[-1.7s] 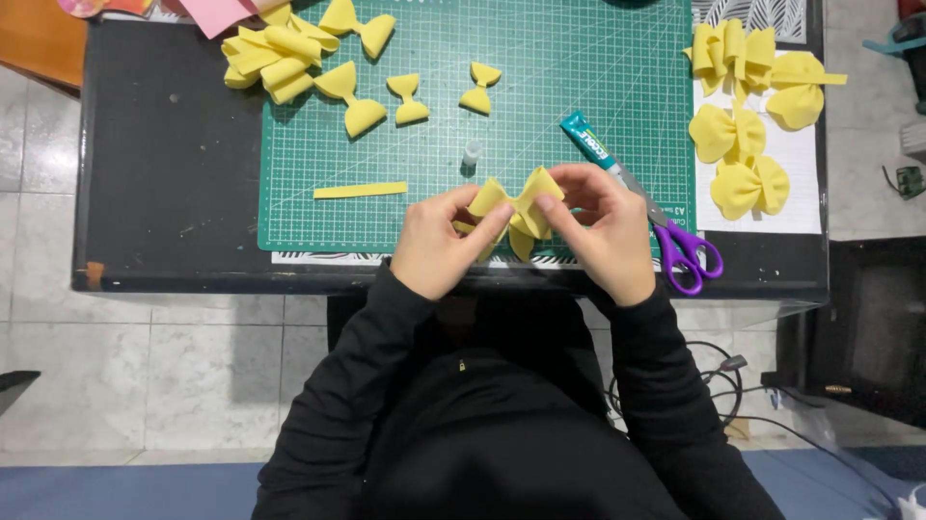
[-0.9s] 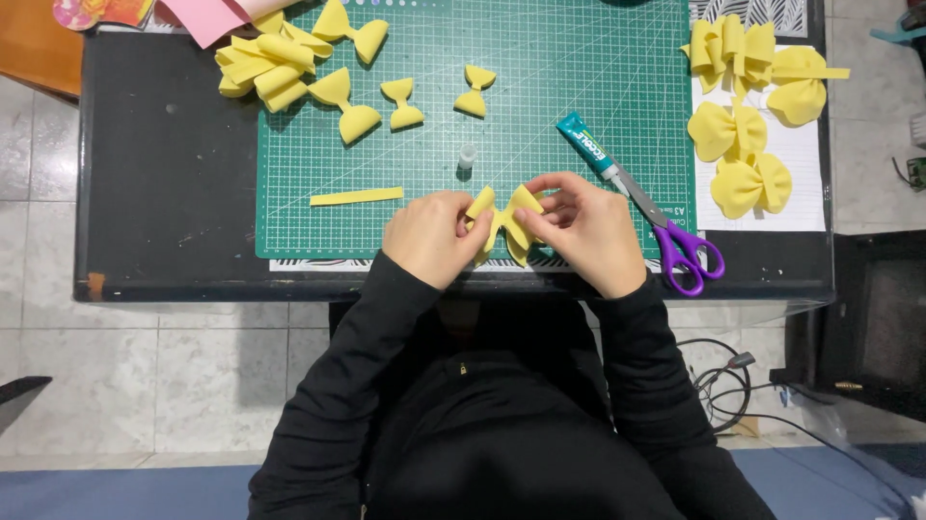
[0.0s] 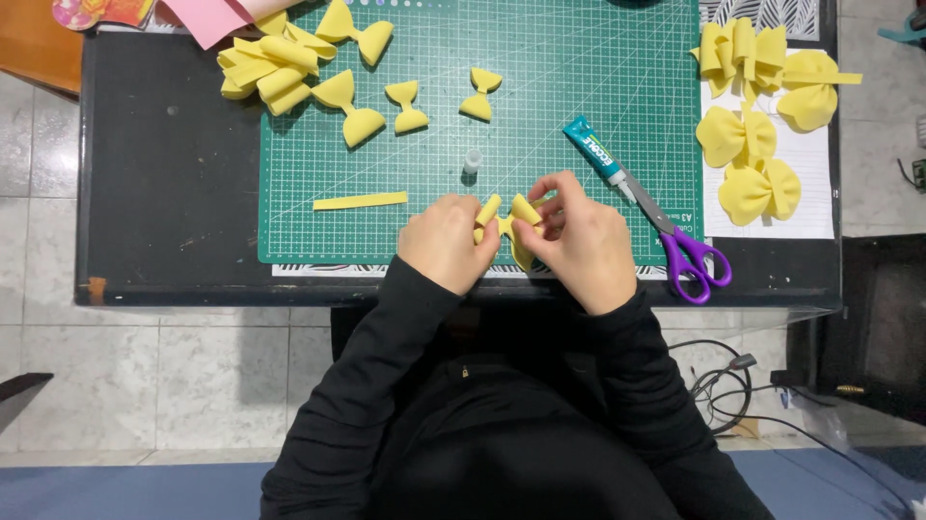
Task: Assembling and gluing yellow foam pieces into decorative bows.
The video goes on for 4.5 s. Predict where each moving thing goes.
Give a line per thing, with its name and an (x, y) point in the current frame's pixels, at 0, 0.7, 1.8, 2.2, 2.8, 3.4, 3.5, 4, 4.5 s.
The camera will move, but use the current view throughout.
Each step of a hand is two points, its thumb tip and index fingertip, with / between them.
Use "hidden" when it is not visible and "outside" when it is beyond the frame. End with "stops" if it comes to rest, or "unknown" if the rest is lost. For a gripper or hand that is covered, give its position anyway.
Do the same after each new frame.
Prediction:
left hand: (491, 225)/(469, 230) (493, 267)/(502, 226) (482, 279)/(499, 225) (483, 278)/(497, 224) (482, 280)/(493, 226) (479, 280)/(492, 226) (479, 280)/(492, 226) (477, 284)/(491, 230) (480, 287)/(494, 234)
right hand: (520, 228)/(534, 198) (514, 248)/(511, 233) (510, 296)/(511, 222) (496, 315)/(510, 225) (503, 307)/(507, 227) (500, 306)/(506, 229) (500, 306)/(506, 230) (500, 311)/(503, 235) (503, 313)/(505, 238)

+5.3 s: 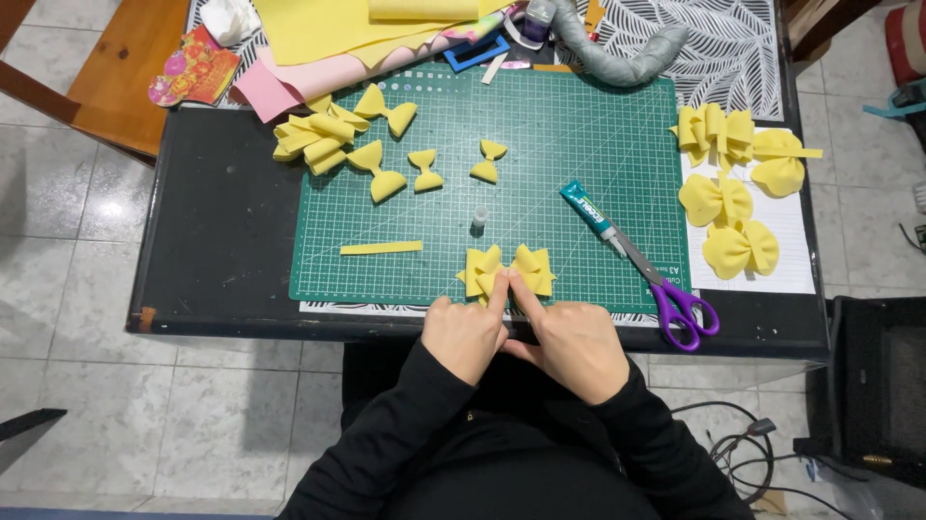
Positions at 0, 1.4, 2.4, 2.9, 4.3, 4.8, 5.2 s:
left hand: (491, 319)/(503, 273) (490, 317)/(503, 266) (489, 316)/(503, 267) (488, 316)/(500, 268) (494, 308)/(497, 265) (506, 298)/(506, 264) (504, 301)/(505, 263)

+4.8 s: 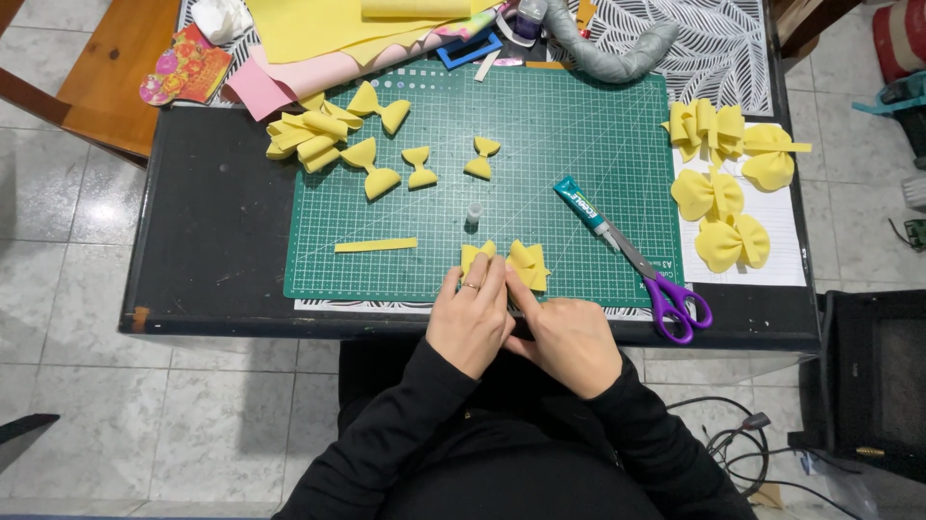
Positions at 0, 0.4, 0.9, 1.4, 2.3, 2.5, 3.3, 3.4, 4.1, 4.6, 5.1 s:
teal glue tube: (584, 211) (584, 211) (584, 211) (584, 211) (589, 202) (587, 198) (558, 246) stops
left hand: (505, 298)/(504, 264) (503, 301)/(503, 263) (501, 307)/(502, 267) (503, 313)/(503, 268) (565, 339)/(526, 270) (568, 343)/(529, 270) (563, 329)/(532, 269) (561, 326)/(531, 269) (555, 320)/(530, 270) stops
right hand: (513, 343)/(512, 272) (512, 340)/(511, 270) (515, 341)/(514, 271) (522, 341)/(522, 271) (593, 230)/(597, 203) (584, 212)/(600, 192) (597, 231)/(589, 229) (593, 233)/(585, 231) (576, 239)/(573, 238) stops

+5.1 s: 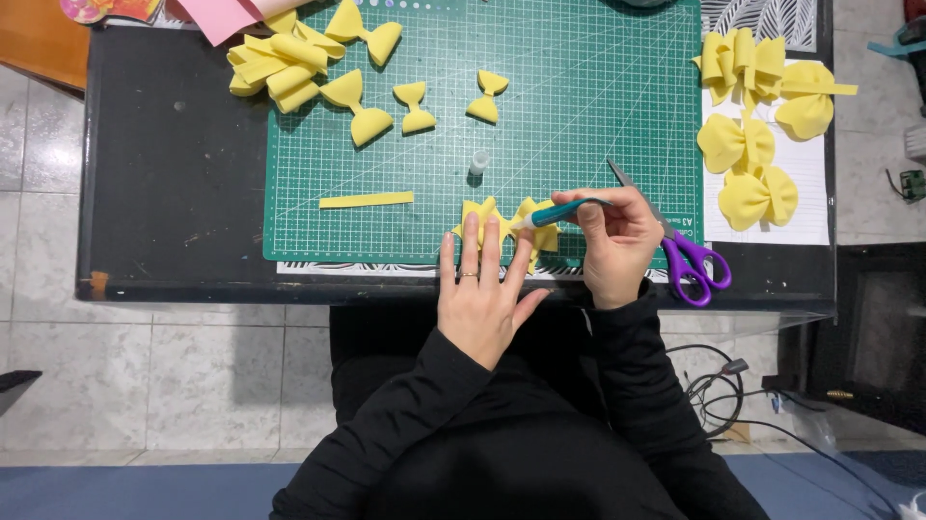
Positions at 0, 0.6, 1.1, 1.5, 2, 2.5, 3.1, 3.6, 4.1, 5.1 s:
teal glue tube: (557, 212) (561, 212) (590, 179) stops
yellow foam bow loop: (356, 108) (356, 108) (356, 108) (356, 108) (345, 104) (503, 190) (523, 228) (517, 227) stops
left hand: (552, 286)/(525, 232) (551, 287)/(527, 231) (549, 290)/(526, 230) (537, 292)/(521, 231) (535, 289)/(516, 247) (519, 284)/(495, 239) (505, 229)/(495, 208) (504, 225)/(478, 243) stops
right hand: (586, 200)/(581, 197) (597, 199)/(593, 197) (576, 150)/(577, 129) (463, 139)/(467, 116) (355, 128)/(366, 80) (523, 215)/(528, 167) (547, 234)/(554, 197) (536, 229)/(546, 191) (533, 226)/(544, 199) (529, 228)/(541, 206)

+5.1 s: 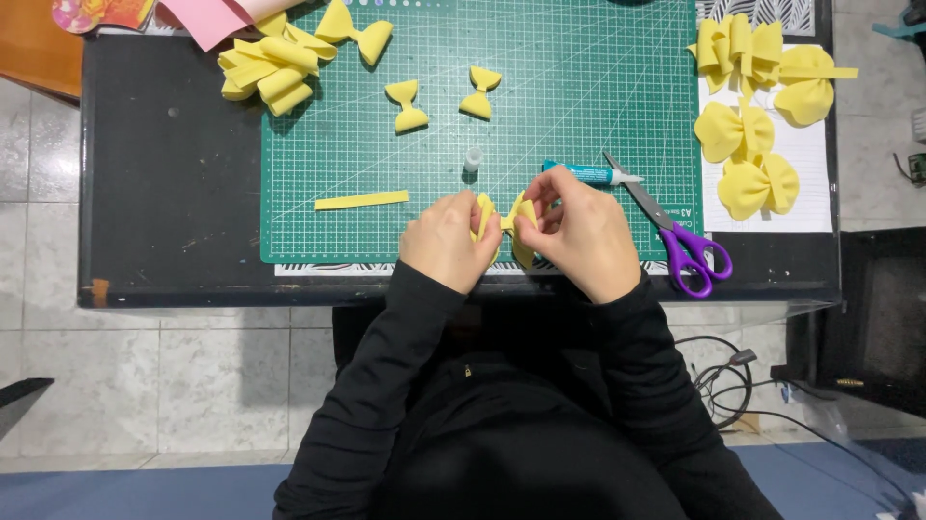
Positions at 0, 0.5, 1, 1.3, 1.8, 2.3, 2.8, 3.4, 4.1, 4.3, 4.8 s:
left hand: (491, 220)/(468, 235) (490, 222)/(494, 218) (504, 287)/(500, 224) (520, 292)/(500, 227) (543, 316)/(502, 229) (527, 314)/(504, 227) stops
right hand: (521, 224)/(532, 201) (519, 218)/(515, 220) (512, 258)/(510, 233) (500, 290)/(507, 229) (493, 310)/(512, 228) (510, 312)/(510, 226) stops

